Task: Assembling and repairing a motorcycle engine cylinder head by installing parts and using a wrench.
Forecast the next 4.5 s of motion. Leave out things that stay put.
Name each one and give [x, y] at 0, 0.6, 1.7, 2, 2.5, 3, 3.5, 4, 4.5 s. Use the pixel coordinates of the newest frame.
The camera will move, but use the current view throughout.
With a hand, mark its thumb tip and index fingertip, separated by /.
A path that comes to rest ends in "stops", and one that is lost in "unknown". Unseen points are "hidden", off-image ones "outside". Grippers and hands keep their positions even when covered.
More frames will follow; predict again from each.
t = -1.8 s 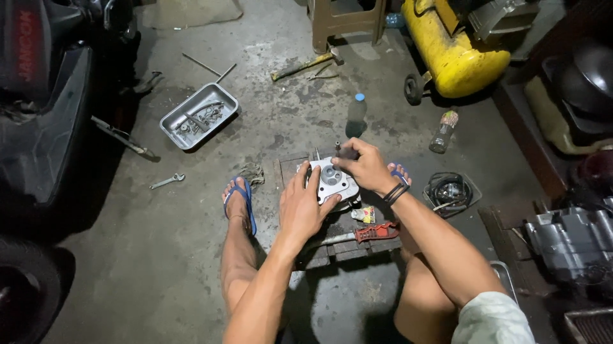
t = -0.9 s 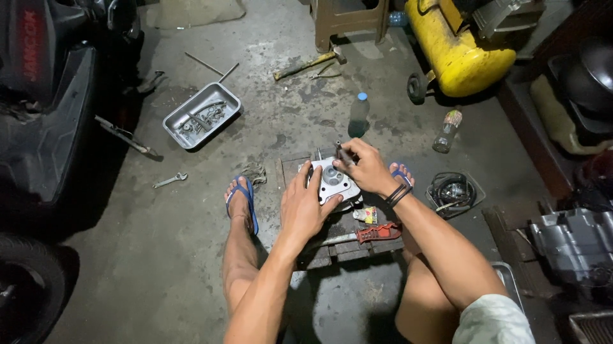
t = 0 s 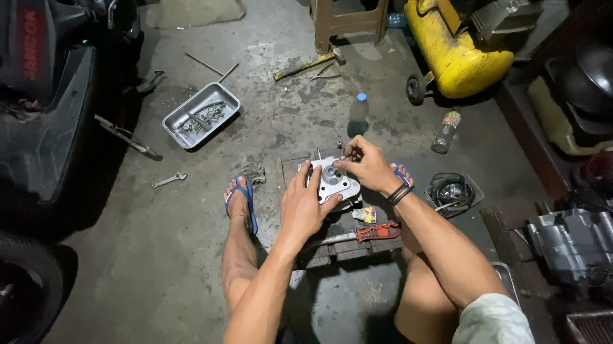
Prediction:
right hand: [337, 162]/[347, 155] [336, 161]/[340, 149] [342, 159]/[338, 153] [339, 159]/[335, 155] [340, 155]/[343, 152] [343, 160]/[340, 156] [337, 162]/[340, 147] [345, 159]/[339, 153] [340, 159]/[346, 153]

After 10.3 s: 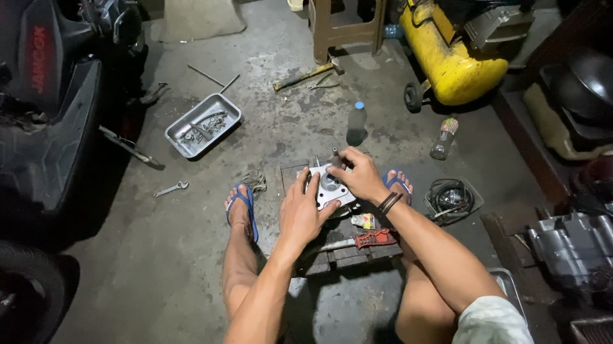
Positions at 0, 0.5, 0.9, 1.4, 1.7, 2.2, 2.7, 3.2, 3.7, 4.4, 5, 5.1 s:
left hand: [340, 204]/[318, 174] [340, 204]/[318, 174] [340, 204]/[318, 175] [340, 204]/[318, 175] [340, 203]/[318, 175] [340, 204]/[318, 175] [340, 204]/[318, 175] [340, 204]/[318, 175] [340, 205]/[318, 175] [340, 204]/[318, 175] [340, 203]/[320, 176] [361, 205]/[356, 197]
right hand: [328, 168]/[337, 163] [335, 165]/[335, 164] [332, 169]/[340, 157] [339, 165]/[337, 163] [333, 169]/[340, 161] [335, 168]/[339, 165] [343, 165]/[337, 161] [337, 166]/[340, 158] [347, 162]/[339, 158] [335, 167]/[340, 161] [338, 165]/[340, 160] [333, 165]/[339, 161]

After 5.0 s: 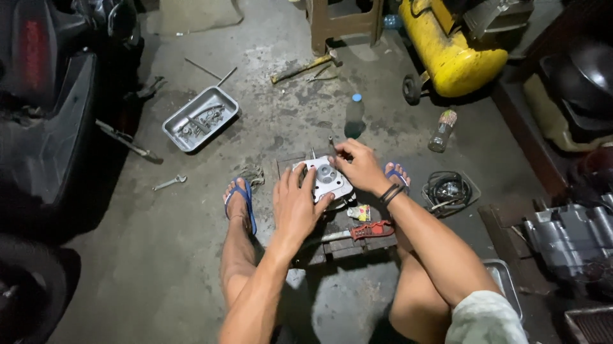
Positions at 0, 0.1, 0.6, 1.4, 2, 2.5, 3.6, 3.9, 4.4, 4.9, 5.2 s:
left hand: [333, 196]/[313, 170] [353, 198]/[348, 190] [360, 223]/[351, 199] [333, 229]/[344, 212] [289, 220]/[311, 219] [293, 175]/[285, 169] [301, 176]/[294, 163] [300, 176]/[292, 163] [302, 178]/[292, 164] stops
right hand: [331, 158]/[333, 153] [326, 158]/[332, 154] [326, 157]/[333, 159] [327, 161]/[331, 160] [332, 160]/[332, 161] [332, 158]/[330, 157] [346, 159]/[339, 155] [343, 155]/[337, 151] [336, 164]/[331, 147] [333, 163]/[331, 148] [338, 159]/[332, 147]

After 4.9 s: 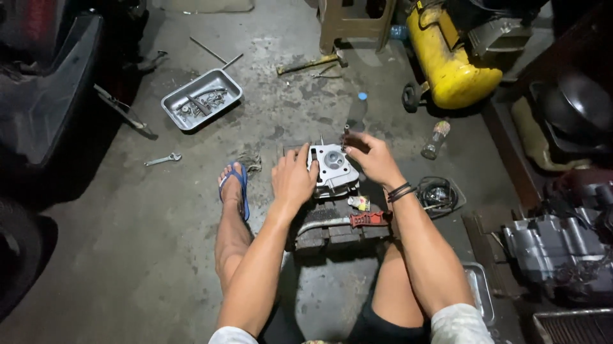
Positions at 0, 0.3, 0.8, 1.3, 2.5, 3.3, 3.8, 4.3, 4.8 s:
right hand: [348, 150]/[347, 136] [351, 147]/[347, 134] [347, 143]/[340, 137] [345, 147]/[341, 141] [345, 148]/[346, 140] [339, 147]/[347, 143] stops

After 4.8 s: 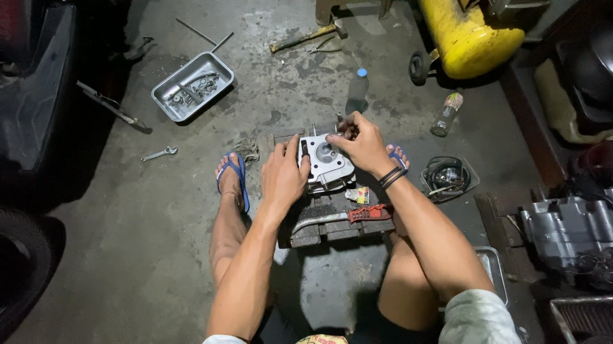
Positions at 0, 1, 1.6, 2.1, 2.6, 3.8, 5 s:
metal T-handle tap wrench: [342, 126] [384, 101] [358, 125] [340, 153] stops
right hand: [330, 139]/[344, 130] [378, 100]/[381, 105] [356, 125]/[358, 126] [368, 164]/[369, 147] [345, 162]/[336, 155] [334, 161]/[339, 154] [329, 160]/[336, 159]

